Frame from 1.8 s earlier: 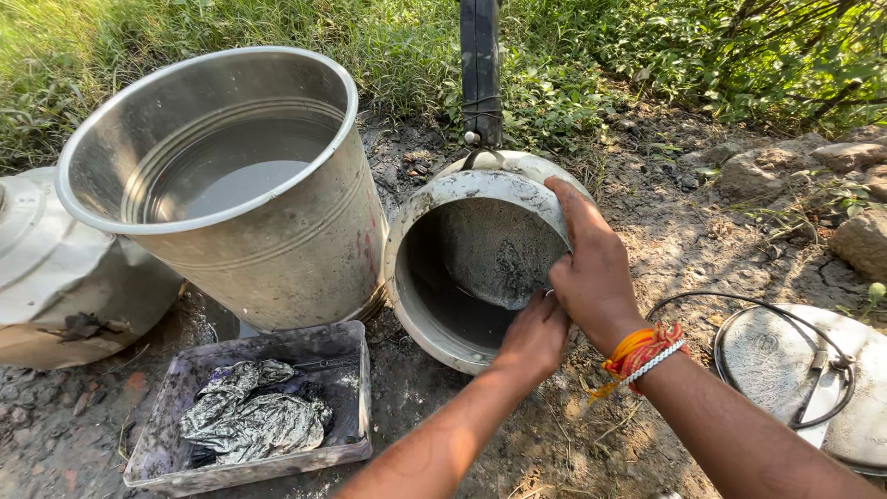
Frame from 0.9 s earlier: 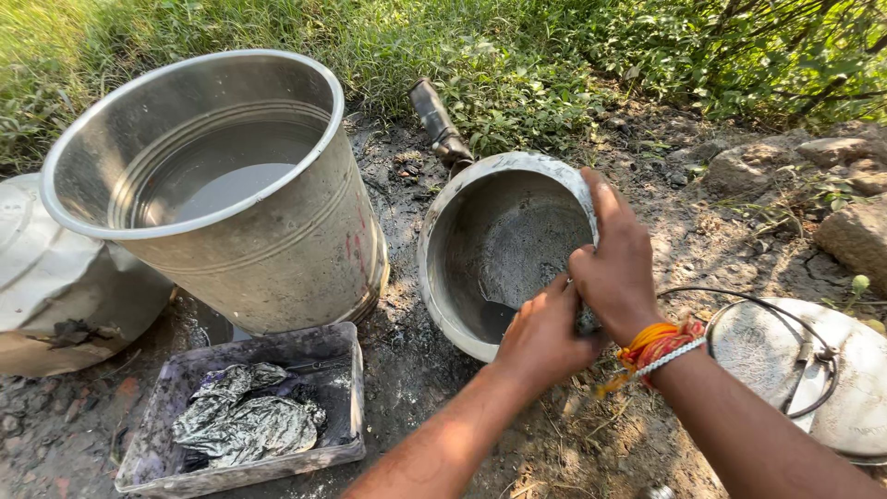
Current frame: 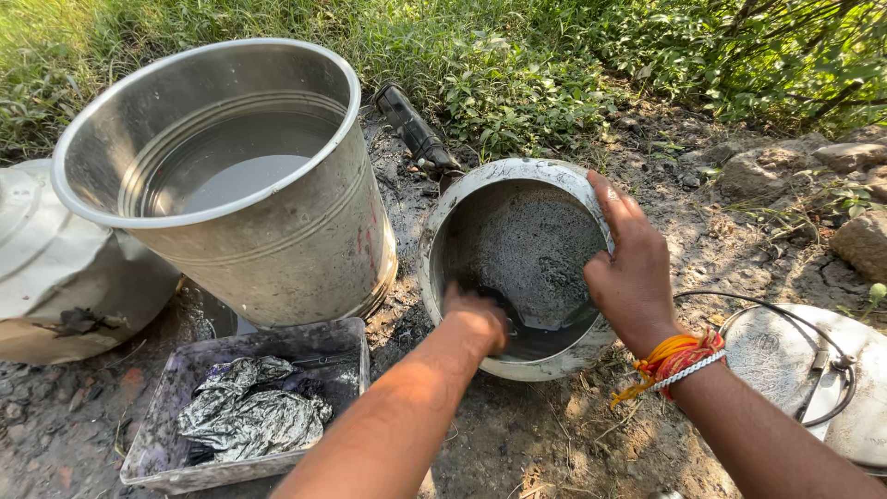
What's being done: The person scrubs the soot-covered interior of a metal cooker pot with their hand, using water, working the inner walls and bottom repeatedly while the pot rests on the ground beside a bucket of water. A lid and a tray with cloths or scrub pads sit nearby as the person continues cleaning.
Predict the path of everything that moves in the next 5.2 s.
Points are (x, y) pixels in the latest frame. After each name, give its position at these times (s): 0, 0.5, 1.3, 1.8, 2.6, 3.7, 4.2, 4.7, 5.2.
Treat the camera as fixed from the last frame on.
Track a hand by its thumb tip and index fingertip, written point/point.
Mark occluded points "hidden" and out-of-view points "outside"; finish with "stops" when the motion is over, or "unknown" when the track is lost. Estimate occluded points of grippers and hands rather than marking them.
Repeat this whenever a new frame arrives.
metal pressure cooker pot with black handle: (523, 269) (519, 268) (525, 268) (544, 258) (565, 292) (569, 295) (560, 291) (565, 290) (569, 292)
dark scrub pad: (493, 304) (588, 311) (582, 312) (583, 325) (584, 345) (507, 282) (529, 234) (585, 252) (580, 300)
left hand: (479, 360)/(494, 308) (586, 328)/(587, 313) (581, 327)/(595, 321) (608, 301)/(585, 310) (612, 356)/(596, 339) (535, 325)/(523, 286) (575, 261)/(551, 228) (610, 303)/(626, 275) (580, 365)/(610, 322)
right hand: (611, 256)/(595, 169) (606, 251)/(589, 167) (606, 256)/(588, 163) (576, 215)/(585, 154) (617, 219)/(584, 165) (631, 222)/(592, 169) (623, 221)/(585, 166) (627, 219)/(593, 166) (643, 230)/(603, 164)

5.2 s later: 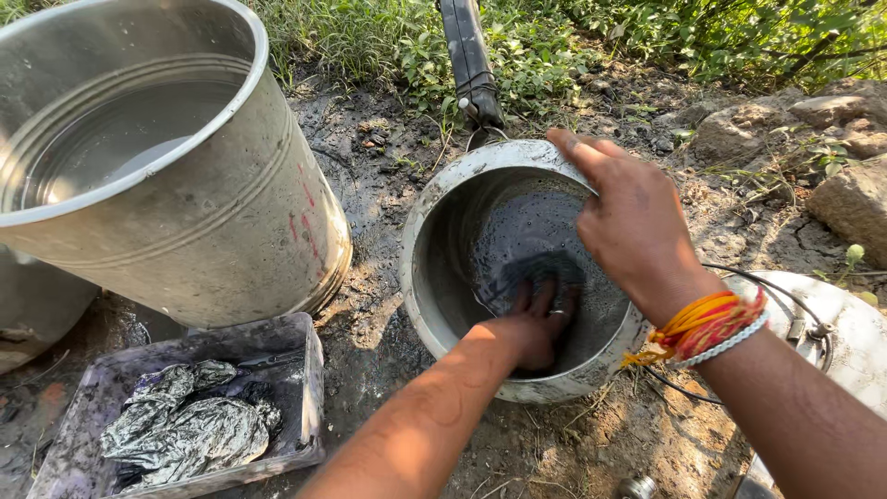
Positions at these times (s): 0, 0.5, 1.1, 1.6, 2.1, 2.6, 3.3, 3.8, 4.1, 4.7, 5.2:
dark scrub pad: (543, 276) (490, 264) (467, 226) (498, 202) (499, 199) (499, 197) (504, 224) (507, 199) (548, 285) (530, 274) (499, 231)
left hand: (544, 343)/(575, 296) (524, 320)/(505, 262) (495, 275)/(486, 215) (511, 250)/(539, 210) (593, 240)/(592, 195) (484, 228)/(497, 207) (493, 243)/(502, 205) (553, 230)/(555, 205) (537, 337)/(582, 301) (530, 331)/(565, 286) (513, 276)/(505, 238)
right hand: (599, 197)/(552, 123) (577, 208)/(547, 123) (578, 213)/(554, 130) (581, 205)/(545, 126) (590, 200)/(554, 127) (603, 205)/(563, 130) (600, 203)/(555, 133) stops

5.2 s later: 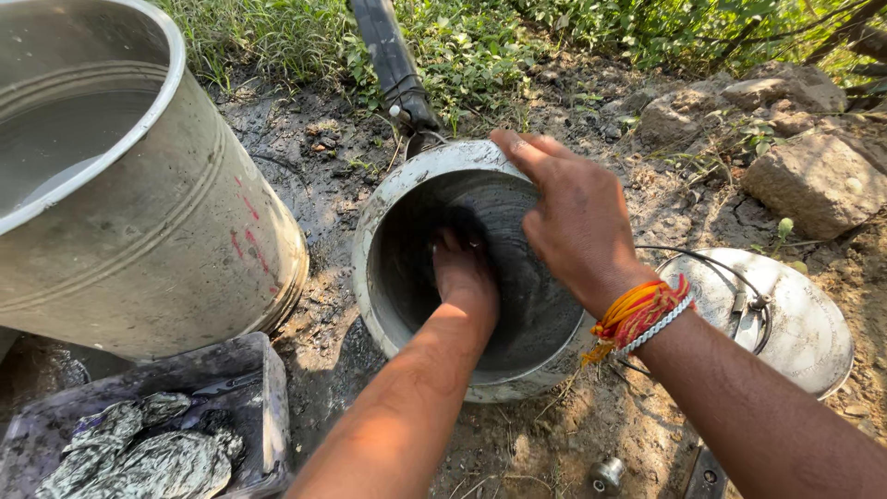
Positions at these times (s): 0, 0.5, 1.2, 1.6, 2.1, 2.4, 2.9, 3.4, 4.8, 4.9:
dark scrub pad: (460, 230) (477, 209) (452, 263) (479, 271) (450, 219) (475, 213) (459, 209) (439, 264) (523, 272) (496, 276)
left hand: (477, 274)/(467, 236) (486, 242)/(477, 213) (471, 283)/(476, 268) (515, 332)/(510, 274) (492, 275)/(476, 235) (543, 234)/(543, 223) (484, 251)/(487, 198) (465, 306)/(464, 270) (545, 324)/(560, 282) (497, 318)/(523, 299)
right hand: (544, 200)/(495, 129) (548, 197)/(502, 129) (543, 204)/(496, 132) (537, 199)/(487, 133) (531, 196)/(475, 133) (533, 192)/(479, 129) (535, 190)/(478, 129) (542, 194)/(494, 127) (547, 198)/(497, 133) (552, 193)/(504, 127)

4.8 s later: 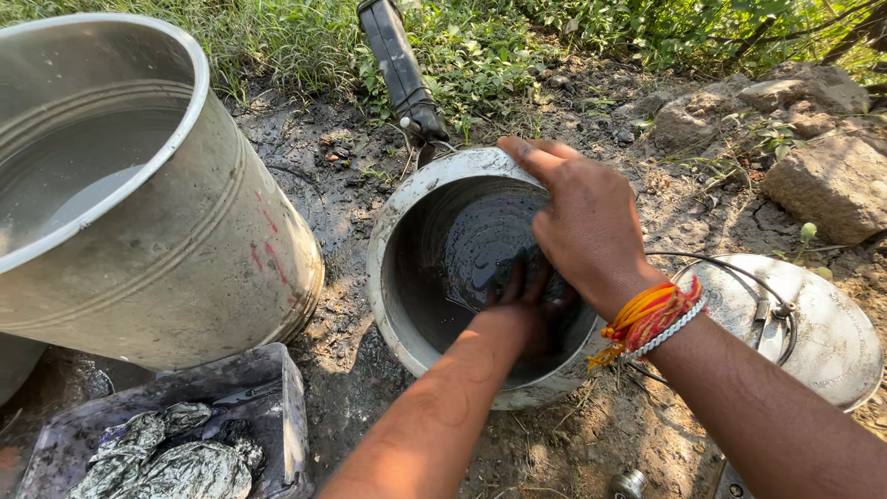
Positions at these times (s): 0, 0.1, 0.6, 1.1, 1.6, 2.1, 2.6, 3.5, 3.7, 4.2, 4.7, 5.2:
metal pressure cooker pot with black handle: (488, 277) (495, 275) (485, 276) (485, 278) (467, 275) (482, 272) (486, 270) (484, 286) (484, 291) stops
dark scrub pad: (534, 277) (506, 282) (524, 288) (455, 267) (495, 277) (543, 288) (476, 261) (416, 262) (552, 329) (499, 343) (414, 270) (488, 224)
left hand: (557, 328)/(571, 286) (508, 323)/(534, 304) (589, 328)/(589, 299) (477, 288)/(474, 267) (546, 253)/(552, 227) (542, 335)/(566, 314) (503, 317)/(495, 264) (444, 322)/(444, 293) (558, 348)/(549, 341) (531, 359)/(520, 339) (447, 296)/(434, 262) (528, 250)/(500, 205)
right hand: (557, 205)/(506, 141) (563, 200)/(513, 136) (549, 203)/(497, 140) (541, 201)/(488, 140) (528, 193)/(478, 135) (537, 186)/(485, 133) (551, 195)/(503, 131) (547, 217)/(503, 146) (545, 224)/(497, 158) (548, 224)/(500, 155) stops

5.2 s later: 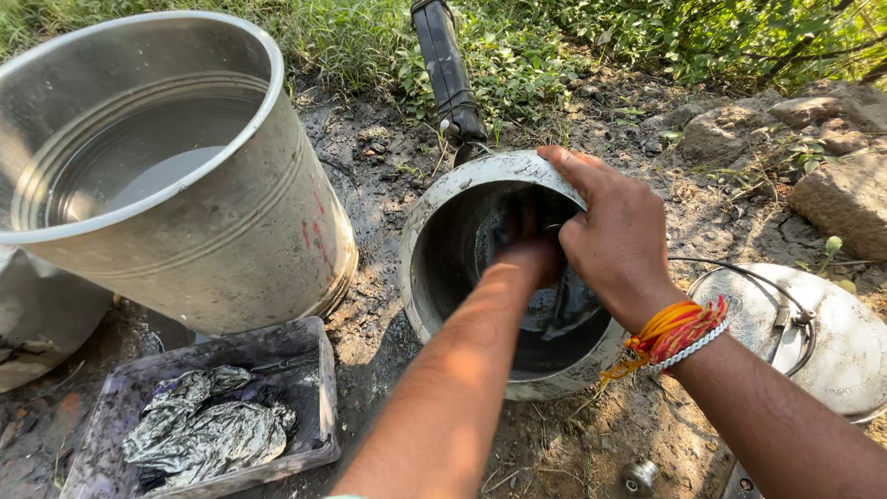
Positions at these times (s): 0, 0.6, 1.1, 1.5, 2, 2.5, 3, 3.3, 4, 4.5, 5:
metal pressure cooker pot with black handle: (517, 273) (516, 267) (516, 271) (510, 271) (513, 274) (513, 273) (517, 274) (523, 268) (524, 267) (529, 268) (527, 248)
dark scrub pad: (518, 216) (533, 230) (587, 293) (451, 278) hidden hidden hidden hidden (500, 323) (546, 350) (512, 298)
left hand: (557, 243)/(531, 199) (571, 254)/(553, 206) (614, 308)/(624, 333) (470, 328)/(470, 312) (535, 356)/(523, 343) (595, 321)/(602, 317) (546, 400)/(586, 339) (533, 388)/(574, 344) (496, 389)/(546, 362) (568, 336)/(543, 334) (496, 290)/(491, 271)
right hand: (585, 214)/(541, 146) (589, 206)/(545, 139) (584, 210)/(545, 145) (577, 211)/(540, 146) (583, 220)/(545, 149) (597, 221)/(561, 154) (599, 228)/(576, 156) (591, 228)/(589, 155) (557, 225)/(578, 143) (547, 210)/(593, 147) (556, 199)/(601, 128)

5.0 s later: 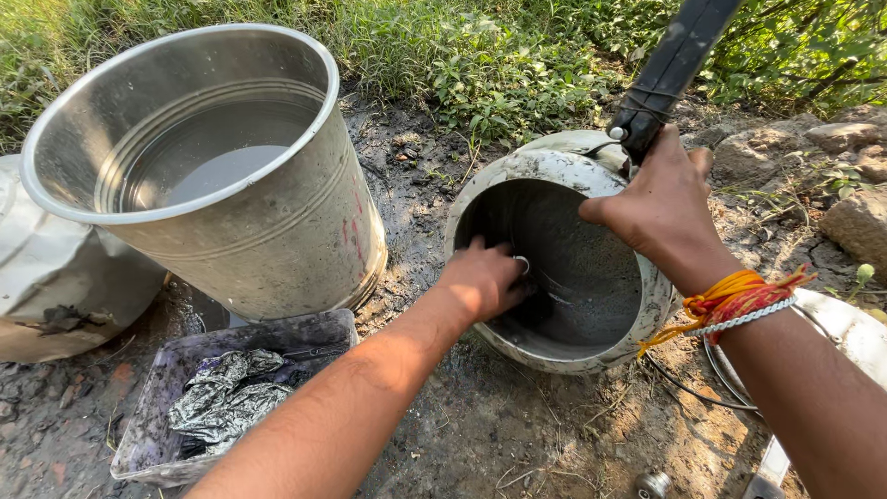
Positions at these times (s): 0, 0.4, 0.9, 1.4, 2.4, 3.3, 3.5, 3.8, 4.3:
dark scrub pad: (538, 304) (516, 266) (520, 324) (577, 338) hidden hidden hidden (502, 320) hidden
left hand: (523, 295)/(519, 276) (517, 275)/(515, 247) (512, 338)/(521, 313) (569, 353)/(568, 327) (495, 316)/(493, 296) (572, 347)/(550, 332) (595, 335)/(577, 320) (494, 324)/(486, 306) (601, 323)/(607, 316)
right hand: (590, 209)/(639, 142) (585, 215)/(641, 149) (586, 217)/(643, 153) (584, 225)/(634, 170) (589, 220)/(633, 166) (574, 222)/(623, 174) (570, 223)/(626, 169) (572, 219)/(626, 164) (570, 216)/(620, 158)

